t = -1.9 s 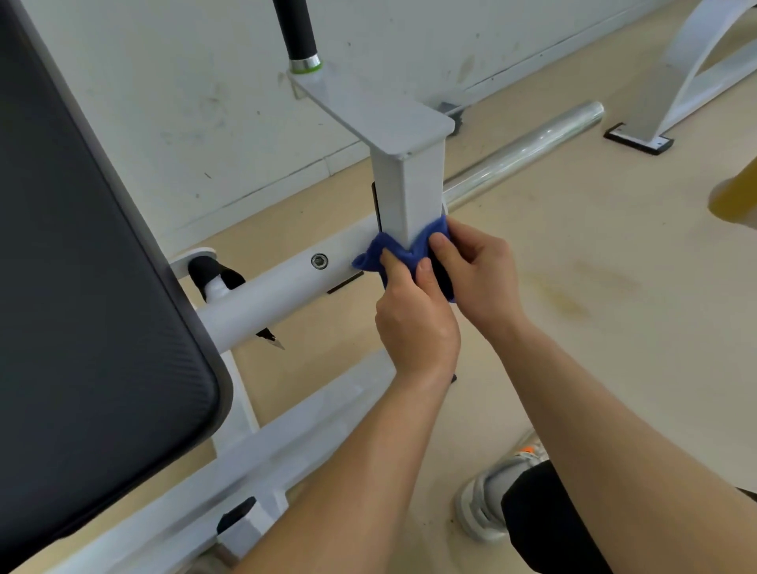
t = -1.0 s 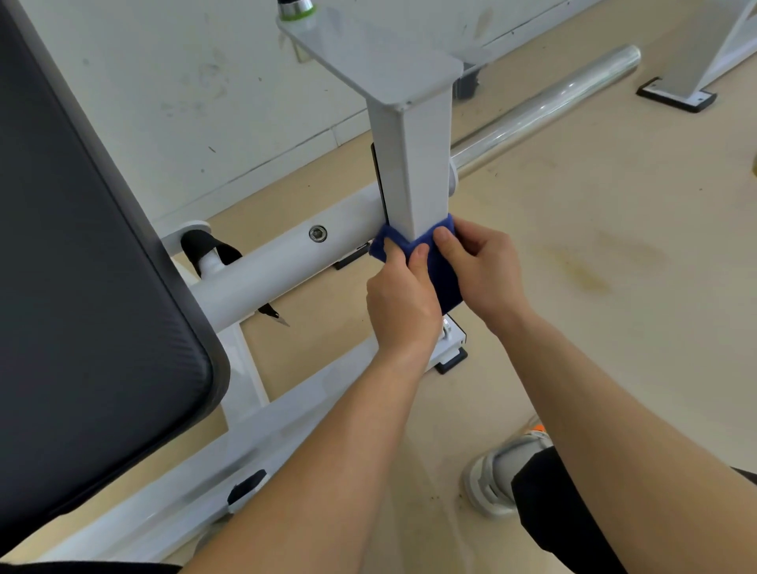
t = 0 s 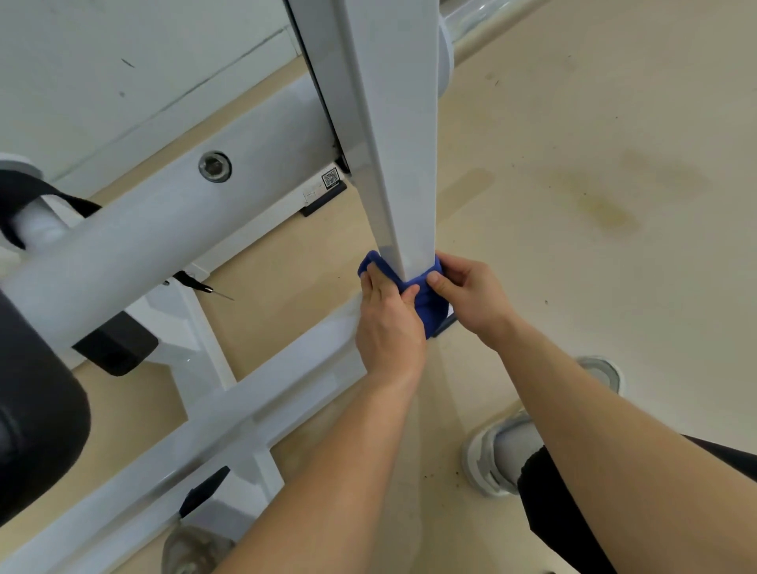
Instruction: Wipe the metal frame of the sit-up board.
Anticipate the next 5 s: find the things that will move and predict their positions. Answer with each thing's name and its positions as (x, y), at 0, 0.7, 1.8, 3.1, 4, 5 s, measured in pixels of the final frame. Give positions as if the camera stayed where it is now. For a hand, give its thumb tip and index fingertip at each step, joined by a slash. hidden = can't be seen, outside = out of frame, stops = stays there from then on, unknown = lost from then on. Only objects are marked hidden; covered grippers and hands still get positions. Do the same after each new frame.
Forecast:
blue cleaning cloth: (420, 290) (416, 268) (407, 382) (373, 298) (210, 481) (234, 215)
left hand: (408, 284)/(378, 259) (399, 256)/(374, 229) (401, 349)/(406, 365) (323, 355)/(339, 332) (18, 405)/(64, 367) (176, 100)/(187, 70)
right hand: (435, 277)/(419, 256) (437, 249)/(412, 230) (412, 380)/(390, 358) (382, 288)/(390, 254) (170, 427)/(179, 300) (305, 238)/(320, 213)

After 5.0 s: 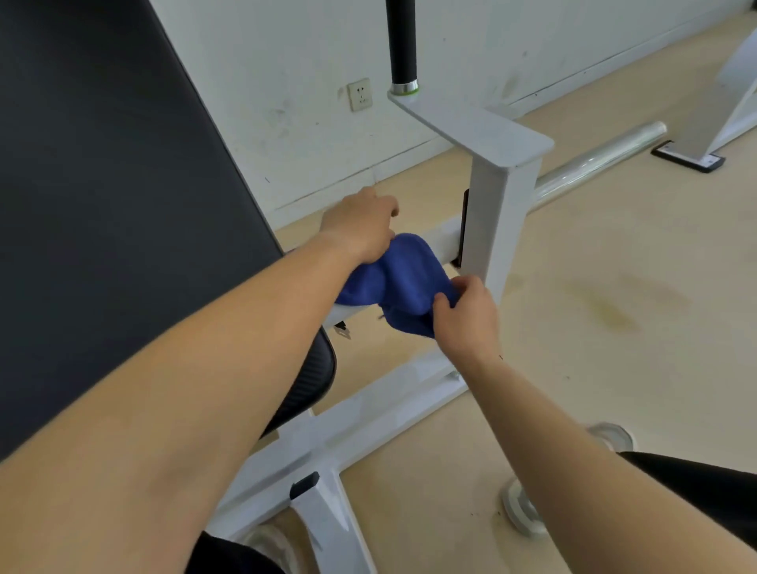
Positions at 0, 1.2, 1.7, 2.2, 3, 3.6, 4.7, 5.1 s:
blue cleaning cloth: (403, 282) (392, 268) (397, 269) (404, 265) (342, 303) (336, 303) (360, 288) (342, 294)
left hand: (391, 228)/(392, 214) (385, 247)/(377, 262) (401, 245)/(392, 253) (393, 256)/(390, 255) (297, 256)/(287, 278) (276, 226)/(281, 235) (282, 254)/(289, 257) (274, 248)/(283, 249)

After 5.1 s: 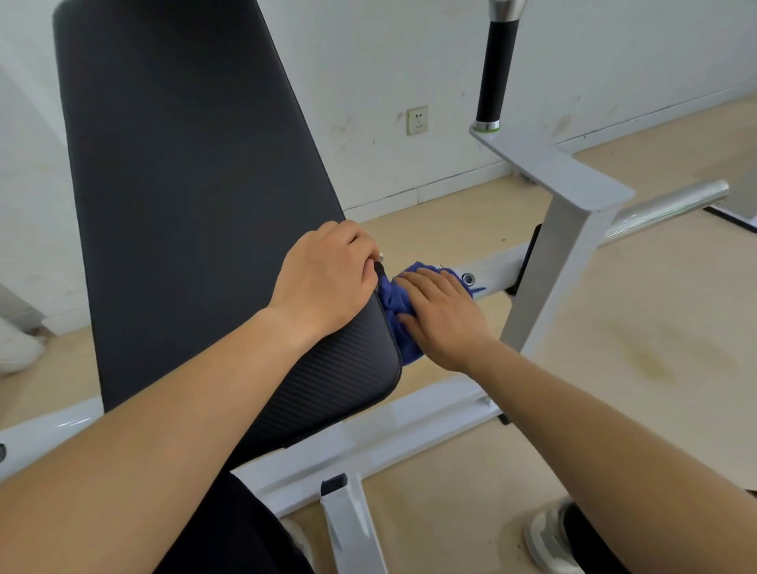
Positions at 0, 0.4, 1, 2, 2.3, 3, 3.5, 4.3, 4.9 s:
blue cleaning cloth: (405, 305) (424, 304) (407, 314) (447, 351) (494, 435) (399, 547) outside outside (355, 550)
left hand: (364, 256)/(369, 258) (373, 265)/(376, 268) (355, 247)/(357, 252) (424, 339)/(418, 296) (466, 405)/(467, 374) (346, 514)/(354, 514) (342, 563)/outside outside (343, 553)/(342, 550)
right hand: (405, 316)/(403, 293) (421, 272)/(437, 282) (382, 277)/(407, 296) (433, 321)/(447, 332) (473, 400)/(484, 407) (382, 519)/(376, 494) (412, 566)/(417, 550) outside (368, 541)/(373, 530)

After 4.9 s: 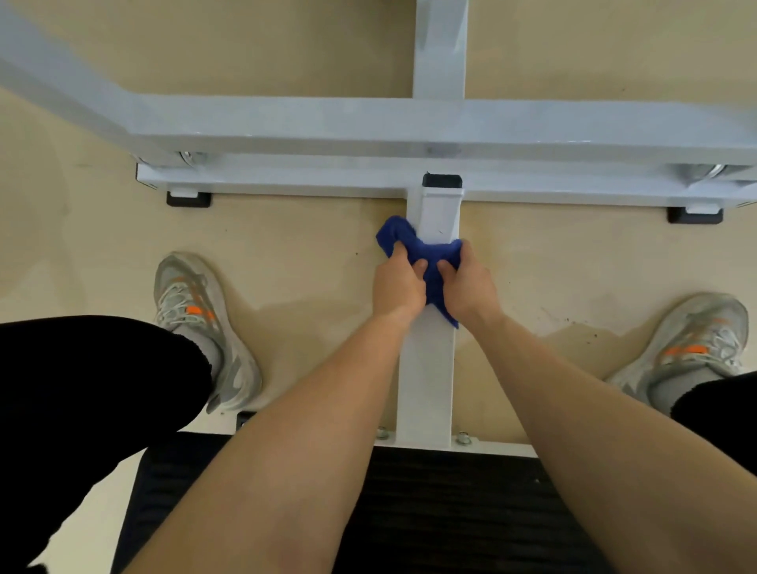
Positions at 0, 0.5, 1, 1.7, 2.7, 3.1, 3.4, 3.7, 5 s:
blue cleaning cloth: (428, 263) (426, 386) (428, 299) (440, 204) (437, 226) (435, 258) (409, 295) (409, 278) (399, 331)
left hand: (416, 259)/(413, 257) (413, 381)/(407, 380) (415, 290)/(411, 291) (424, 200)/(431, 208) (423, 229)/(427, 229) (418, 259)/(420, 263) (393, 284)/(387, 268) (396, 266)/(407, 254) (395, 304)/(401, 303)
right hand: (447, 261)/(453, 255) (441, 374)/(450, 377) (446, 287)/(453, 283) (461, 191)/(451, 200) (456, 221)/(455, 202) (450, 277)/(439, 262) (425, 298)/(429, 280) (421, 288)/(418, 264) (435, 291)/(427, 280)

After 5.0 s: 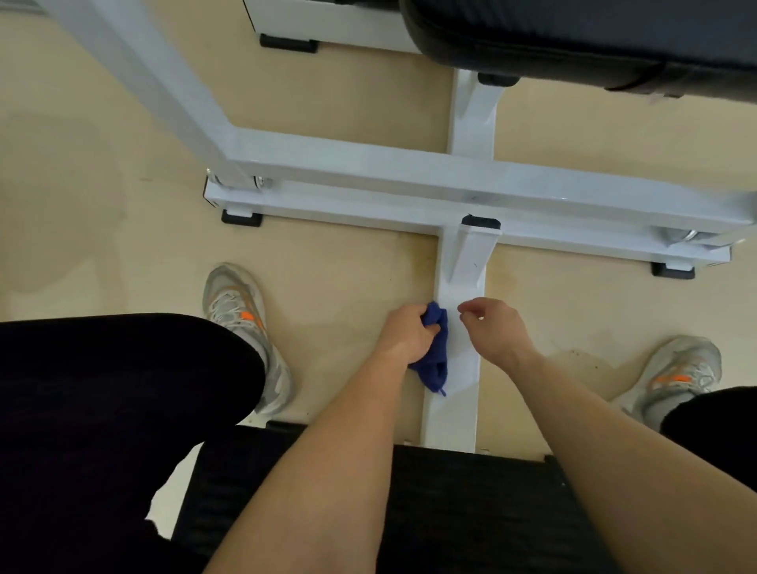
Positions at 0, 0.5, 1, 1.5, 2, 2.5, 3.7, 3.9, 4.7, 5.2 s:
blue cleaning cloth: (434, 348) (504, 333) (484, 279) (481, 289) (483, 320) (422, 343) (356, 216) (356, 217) (302, 204) (395, 212)
left hand: (433, 323)/(436, 323) (481, 310)/(494, 304) (430, 282)/(440, 284) (439, 279)/(449, 284) (440, 295)/(448, 292) (401, 326)/(392, 308) (304, 200)/(297, 198) (310, 196)/(306, 200) (295, 231)/(283, 193) (382, 241)/(387, 203)
right hand: (470, 314)/(460, 304) (518, 333)/(512, 312) (488, 292)/(479, 275) (488, 304)/(478, 286) (491, 312)/(482, 310) (404, 314)/(403, 311) (405, 218)/(410, 218) (409, 226)/(402, 215) (316, 250)/(312, 199) (395, 259)/(417, 212)

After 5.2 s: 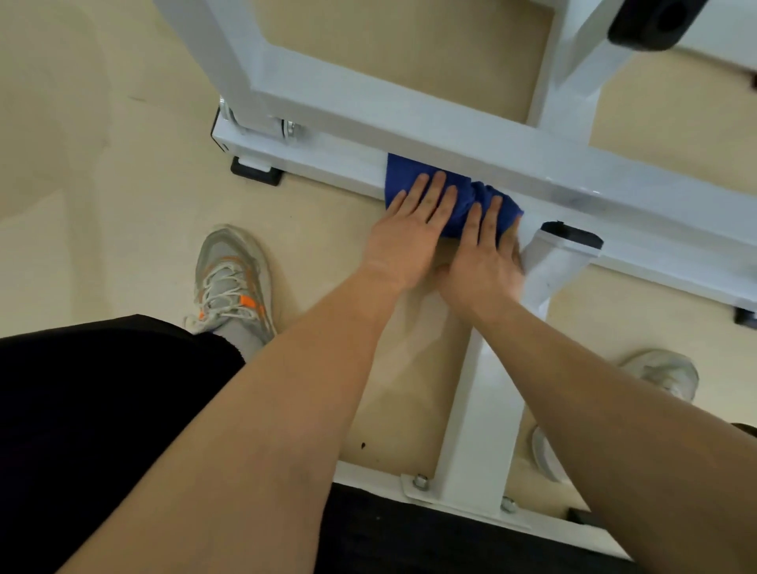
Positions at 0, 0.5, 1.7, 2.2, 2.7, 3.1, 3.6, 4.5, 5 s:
blue cleaning cloth: (455, 199) (338, 168) (337, 172) (391, 183) (417, 235) (606, 352) (671, 293) (656, 264) (639, 259)
left hand: (431, 233)/(448, 185) (317, 212)/(321, 153) (318, 214)/(319, 155) (384, 212)/(376, 182) (397, 224)/(391, 220) (588, 316)/(592, 316) (633, 316)/(650, 273) (620, 303)/(641, 259) (605, 301)/(636, 252)
right hand: (443, 258)/(482, 204) (343, 224)/(351, 158) (362, 228)/(354, 163) (428, 239)/(416, 191) (456, 264)/(446, 234) (647, 367)/(650, 344) (695, 319)/(692, 290) (664, 304)/(672, 258) (662, 307)/(674, 255)

